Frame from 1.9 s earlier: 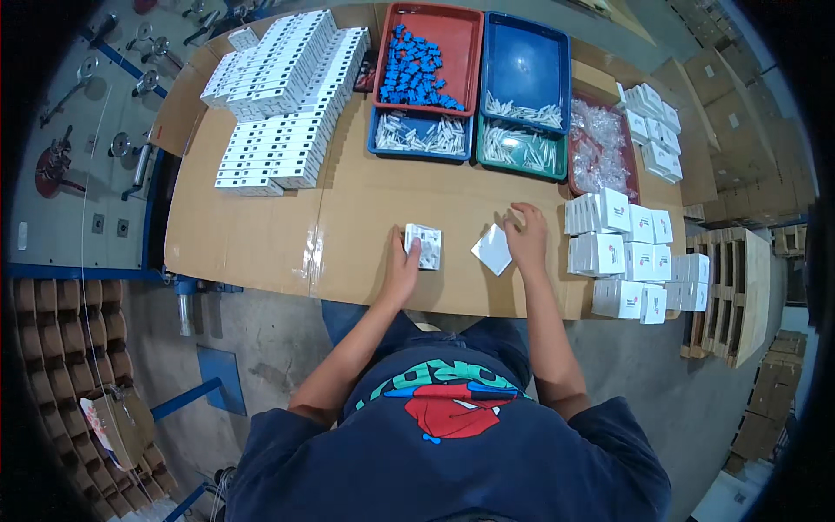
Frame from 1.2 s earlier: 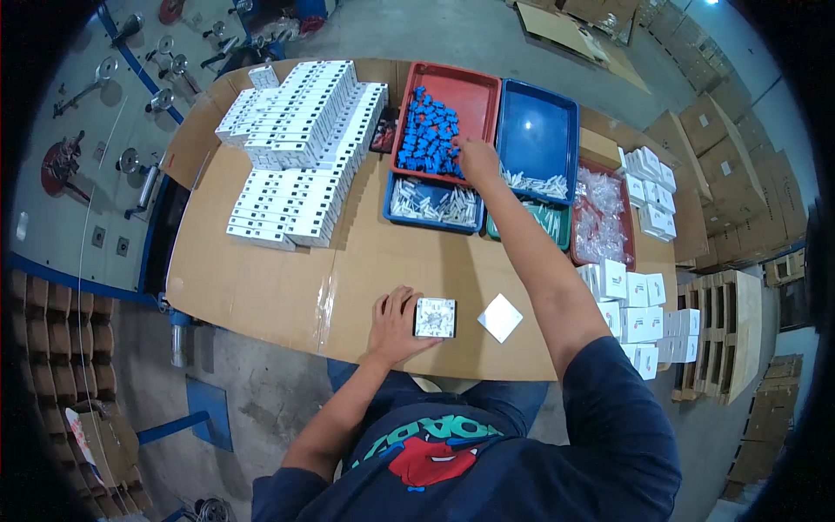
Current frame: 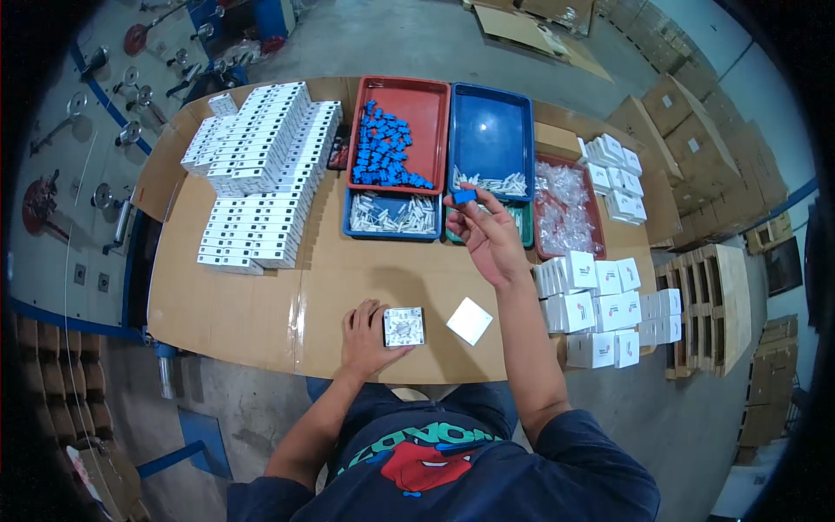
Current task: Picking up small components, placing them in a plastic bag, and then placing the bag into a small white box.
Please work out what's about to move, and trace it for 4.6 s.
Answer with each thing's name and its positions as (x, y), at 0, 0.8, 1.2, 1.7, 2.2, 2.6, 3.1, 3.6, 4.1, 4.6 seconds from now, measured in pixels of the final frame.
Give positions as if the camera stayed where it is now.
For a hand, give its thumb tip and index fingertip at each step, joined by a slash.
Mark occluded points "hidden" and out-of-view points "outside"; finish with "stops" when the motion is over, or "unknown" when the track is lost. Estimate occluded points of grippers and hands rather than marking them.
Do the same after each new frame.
small white plastic box base: (403, 326) (405, 325) (402, 331) (399, 330) (400, 331) (398, 325) (403, 324) (395, 321) (412, 320) (424, 324)
white square box lid: (470, 321) (470, 321) (470, 321) (470, 321) (470, 321) (470, 321) (470, 319) (489, 318) (486, 320) (479, 317)
small blue connector: (465, 196) (423, 289) (399, 314) (391, 315) (392, 315) (388, 314) (388, 314) (381, 306) (397, 304) (413, 305)
left hand: (410, 348)/(386, 308) (411, 345)/(386, 304) (414, 351)/(387, 307) (415, 350)/(385, 307) (416, 350)/(386, 307) (406, 344)/(386, 307) (407, 346)/(384, 304) (385, 331)/(381, 295) (383, 309)/(418, 305) (399, 310)/(435, 307)
right hand: (472, 204)/(462, 184) (429, 289)/(424, 273) (403, 322)/(402, 301) (398, 323)/(394, 308) (399, 323)/(395, 307) (397, 337)/(395, 313) (473, 328)/(493, 303) (491, 307)/(488, 296) (512, 295)/(468, 287) (473, 327)/(478, 282)

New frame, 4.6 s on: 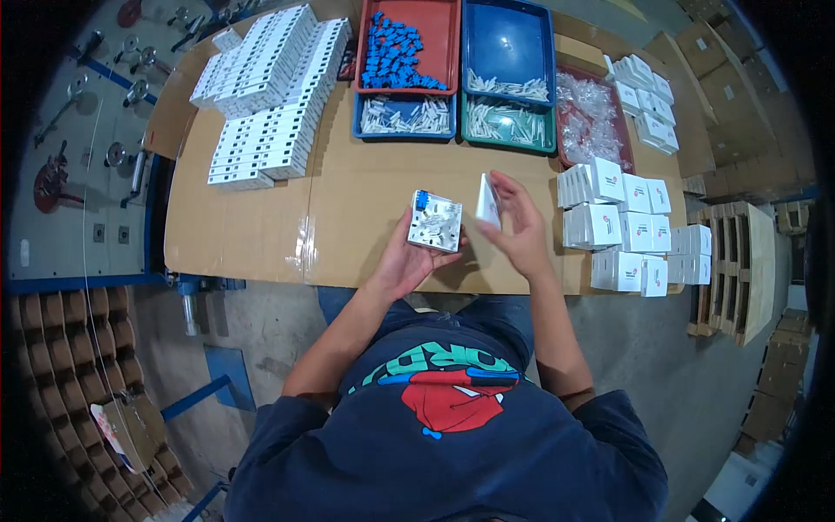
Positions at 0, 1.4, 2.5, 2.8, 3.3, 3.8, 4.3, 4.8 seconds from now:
small white plastic box base: (434, 222) (435, 236) (444, 238) (446, 238) (446, 239) (443, 221) (458, 214) (459, 225)
white square box lid: (488, 204) (431, 229) (450, 238) (457, 234) (455, 233) (447, 233) (467, 210) hidden
left hand: (406, 206)/(446, 204) (417, 225)/(440, 220) (428, 252)/(432, 226) (434, 254)/(433, 226) (433, 253)/(433, 228) (432, 237)/(431, 213) (430, 231)/(443, 213) (380, 217)/(379, 207)
right hand: (484, 220)/(490, 173) (437, 269)/(433, 212) (453, 250)/(457, 227) (451, 257)/(457, 227) (454, 254)/(459, 232) (454, 245)/(455, 222) (447, 234)/(457, 207) (460, 225)/(462, 218)

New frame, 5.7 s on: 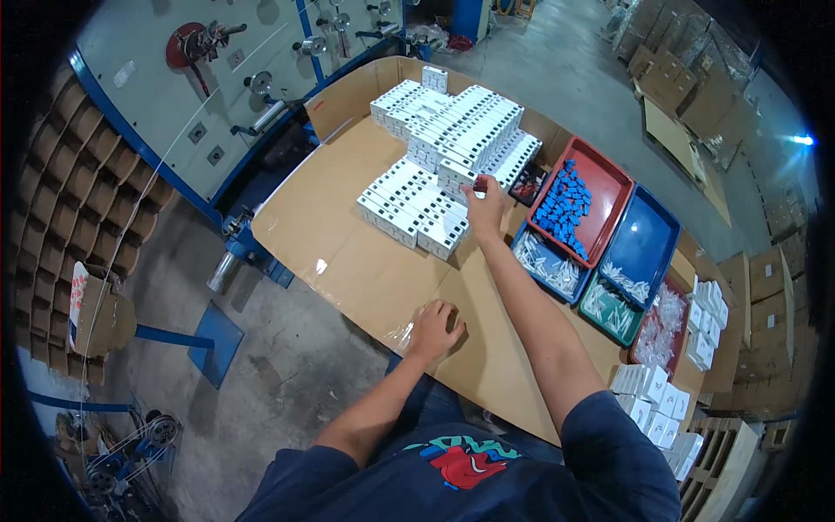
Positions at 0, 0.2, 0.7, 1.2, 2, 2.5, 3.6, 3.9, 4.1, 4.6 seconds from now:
small white plastic box base: (475, 191) (470, 188) (464, 185) (468, 186) (425, 192) (447, 183) (459, 179) (456, 179) (455, 179) hidden
right hand: (464, 186)/(477, 180) (459, 182)/(472, 178) (455, 176)/(469, 175) (458, 181)/(475, 179) (438, 219)/(438, 194) (446, 194)/(450, 182) (450, 175)/(465, 181) (448, 175)/(467, 185) (446, 176)/(466, 184) (493, 255)/(499, 255)

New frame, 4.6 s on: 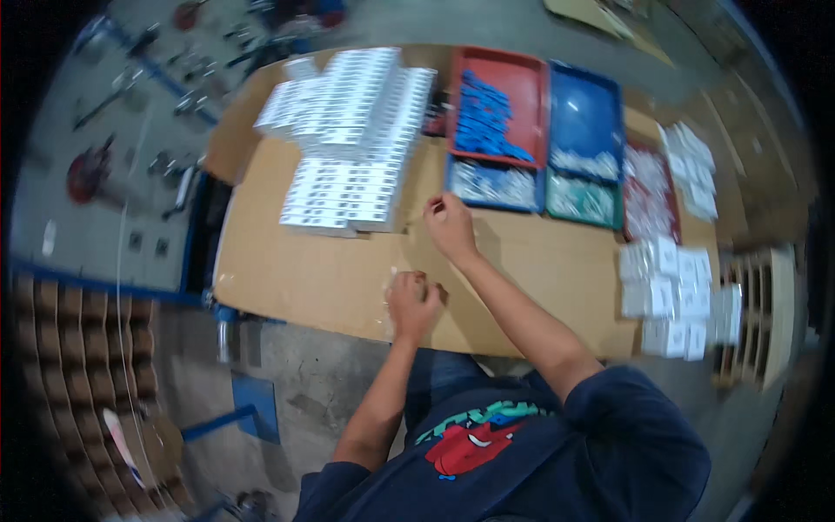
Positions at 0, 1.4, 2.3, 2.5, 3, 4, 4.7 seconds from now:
small white plastic box base: hidden (635, 312) (585, 308) (588, 309) (592, 308) (574, 318) (578, 298)
white square box lid: hidden (642, 312) (592, 305) (594, 308) (597, 314) (582, 322) (584, 300)
left hand: (430, 286)/(420, 278) (614, 295)/(615, 296) (574, 256)/(598, 284) (586, 265)/(602, 288) (590, 285)/(602, 290) (569, 297)/(582, 293) (592, 335)/(565, 249)
right hand: (428, 205)/(435, 202) (632, 336)/(648, 321) (585, 324)/(600, 296) (582, 327)/(600, 291) (585, 343)/(604, 284) (584, 356)/(589, 286) (565, 345)/(581, 285)

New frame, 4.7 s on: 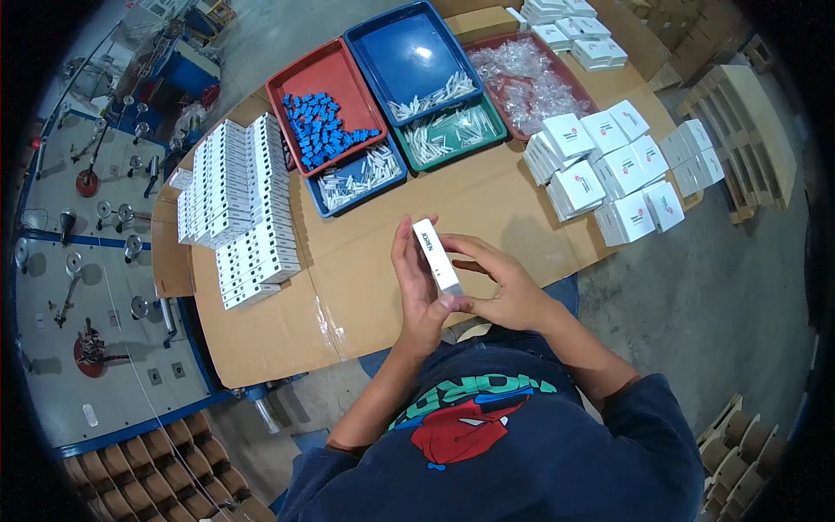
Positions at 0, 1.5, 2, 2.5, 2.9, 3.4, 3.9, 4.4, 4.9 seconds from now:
small white plastic box base: (436, 257) (436, 274) (437, 277) (433, 279) (432, 263) (439, 266) (442, 268) (439, 291) (440, 294)
white square box lid: (445, 256) (450, 276) (451, 280) (446, 276) (444, 260) (451, 267) (452, 266) (450, 279) (453, 289)
left hand: (459, 294)/(400, 216) (416, 253)/(457, 239) (422, 262)/(458, 246) (422, 267)/(436, 238) (411, 289)/(408, 228) (420, 259)/(458, 245) (417, 258)/(456, 245) (382, 259)/(440, 237) (398, 256)/(454, 250)
right hand: (450, 310)/(441, 239) (440, 314)/(425, 243) (450, 317)/(432, 251) (455, 309)/(429, 241) (441, 309)/(429, 235) (439, 302)/(427, 245) (448, 307)/(433, 241) (454, 325)/(435, 251) (449, 335)/(431, 263)

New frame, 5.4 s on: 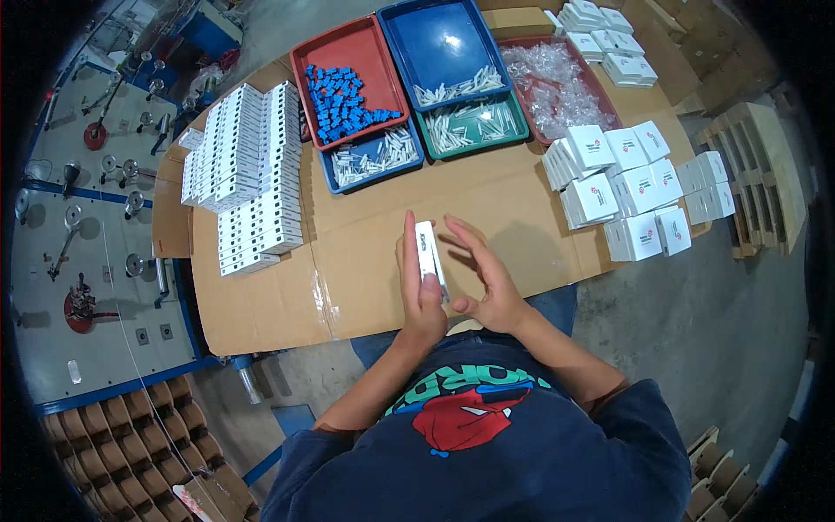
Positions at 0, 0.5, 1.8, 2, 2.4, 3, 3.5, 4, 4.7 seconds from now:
small white plastic box base: (428, 258) (437, 279) (425, 254) stops
white square box lid: (437, 258) (445, 278) (486, 236) stops
small clear plastic bag: hidden hidden hidden hidden hidden hidden hidden (563, 60) (504, 212)
left hand: (413, 269)/(408, 217) (457, 325)/(418, 235) (430, 278)/(397, 244) (429, 276)/(398, 242) (430, 279)/(395, 245) (426, 280)/(395, 247) (425, 282)/(394, 251) (415, 275)/(386, 248) (487, 204)/(489, 210)
right hand: (444, 307)/(444, 232) (431, 285)/(432, 240) (491, 264)/(494, 244) (494, 263)/(496, 244) (537, 179)/(537, 172) (568, 83)/(565, 83) (560, 91)/(558, 90) (571, 66)/(568, 58) (531, 211)/(525, 205)

